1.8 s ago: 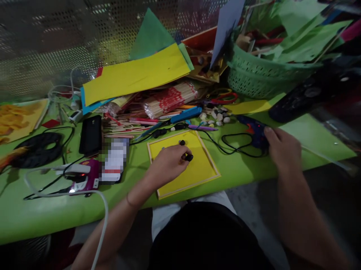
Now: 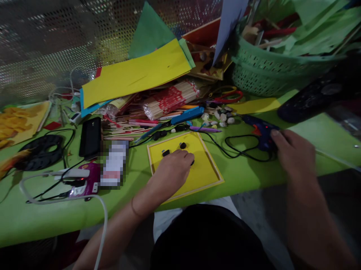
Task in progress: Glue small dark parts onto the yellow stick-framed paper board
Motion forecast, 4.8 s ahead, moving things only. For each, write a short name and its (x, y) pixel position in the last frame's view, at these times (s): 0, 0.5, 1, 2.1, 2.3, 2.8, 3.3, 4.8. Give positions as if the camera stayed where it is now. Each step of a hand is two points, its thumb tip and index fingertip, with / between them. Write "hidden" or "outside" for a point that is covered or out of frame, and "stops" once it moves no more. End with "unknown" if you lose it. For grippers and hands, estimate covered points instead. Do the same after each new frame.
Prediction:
left hand: (189, 164)/(190, 165) (190, 166)/(191, 164) (162, 144)/(164, 143) (155, 143)/(156, 143) (156, 144)/(157, 144) (153, 144)/(158, 145) (151, 141)/(155, 141) (170, 135)/(176, 133)
right hand: (273, 133)/(278, 145) (274, 133)/(277, 143) (250, 147)/(248, 141) (197, 159)/(190, 156) (206, 148)/(202, 145) (200, 136)/(196, 133) (201, 136)/(197, 134) (180, 136)/(177, 129)

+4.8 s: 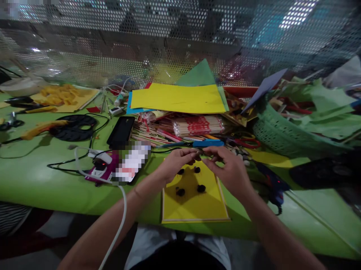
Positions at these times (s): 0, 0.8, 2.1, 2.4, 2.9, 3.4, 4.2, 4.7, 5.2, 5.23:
right hand: (206, 159)/(205, 152) (206, 157)/(204, 159) (203, 159)/(208, 167) (201, 159)/(209, 167) (203, 157)/(209, 166) (204, 158)/(205, 167) (203, 159)/(202, 167) (202, 160)/(203, 167) (202, 159)/(206, 168) (203, 159)/(206, 168)

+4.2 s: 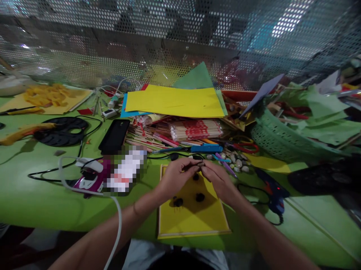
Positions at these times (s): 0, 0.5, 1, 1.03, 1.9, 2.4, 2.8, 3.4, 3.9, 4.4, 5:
left hand: (199, 167)/(204, 162) (199, 168)/(203, 163) (198, 168)/(203, 164) (198, 167)/(203, 164) (199, 167)/(203, 164) (200, 167)/(203, 164) (200, 167)/(202, 164) (200, 168)/(203, 166) (200, 168)/(202, 165) (200, 168)/(201, 169) (199, 167)/(202, 165)

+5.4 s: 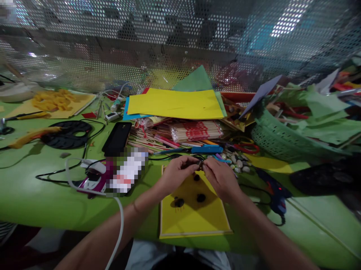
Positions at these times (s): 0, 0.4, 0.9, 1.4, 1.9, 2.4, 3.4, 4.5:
left hand: (199, 166)/(201, 162) (197, 167)/(200, 164) (200, 169)/(202, 165) (198, 163)/(198, 161) (200, 169)/(200, 164) (197, 161)/(196, 160) (183, 162)/(184, 160) (174, 166)/(174, 165)
right hand: (204, 166)/(205, 172) (203, 168)/(206, 175) (207, 169)/(211, 178) (205, 165)/(204, 172) (206, 166)/(206, 170) (208, 163)/(207, 166) (212, 166)/(212, 166) (248, 198)/(255, 196)

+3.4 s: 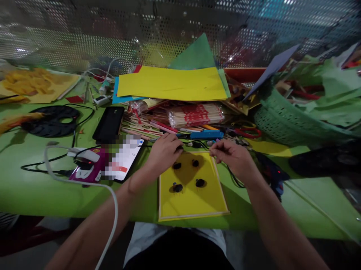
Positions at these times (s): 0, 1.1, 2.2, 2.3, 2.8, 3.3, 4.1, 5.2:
small black pebble: (200, 183) (200, 183) (202, 187) (203, 187) (212, 174) stops
yellow stick-framed paper board: (191, 184) (191, 184) (191, 186) (192, 185) (201, 170) (200, 173) stops
left hand: (181, 149)/(182, 147) (172, 153)/(172, 152) (179, 151)/(179, 154) (180, 151)/(180, 153) (170, 129)/(175, 131) (177, 138)/(176, 136) (178, 136)/(180, 137) (178, 136)/(179, 139)
right hand: (211, 151)/(211, 152) (248, 182)/(255, 181) (239, 182)/(235, 172) (232, 177)/(227, 167) (229, 172)/(226, 164) (230, 174)/(225, 166) (233, 174)/(224, 167) (233, 175)/(230, 168)

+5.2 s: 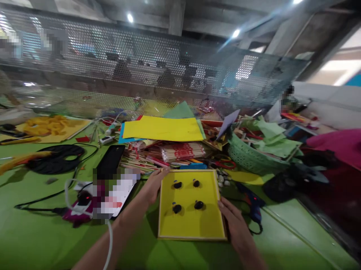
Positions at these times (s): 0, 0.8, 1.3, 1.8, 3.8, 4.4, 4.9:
small black pebble: (199, 205) (201, 208) (206, 208) (205, 211) hidden hidden hidden
yellow stick-framed paper board: (191, 204) (194, 208) (202, 210) (200, 210) hidden (192, 127) (192, 127)
yellow paper sheet: (164, 129) (164, 129) (164, 129) (165, 126) (150, 131) (152, 134) (130, 121)
stack of colored paper sheets: hidden hidden (170, 121) (172, 122) (150, 133) (147, 135) (147, 135)
left hand: (171, 169)/(172, 171) (174, 169)/(175, 172) (176, 139)/(177, 142) (173, 128)/(175, 127) unknown
right hand: (219, 203)/(217, 199) (219, 205)/(213, 200) (223, 208)/(215, 197) (224, 207)/(215, 199) (173, 119)/(170, 116) (139, 137)/(143, 131) (157, 122)/(158, 121)

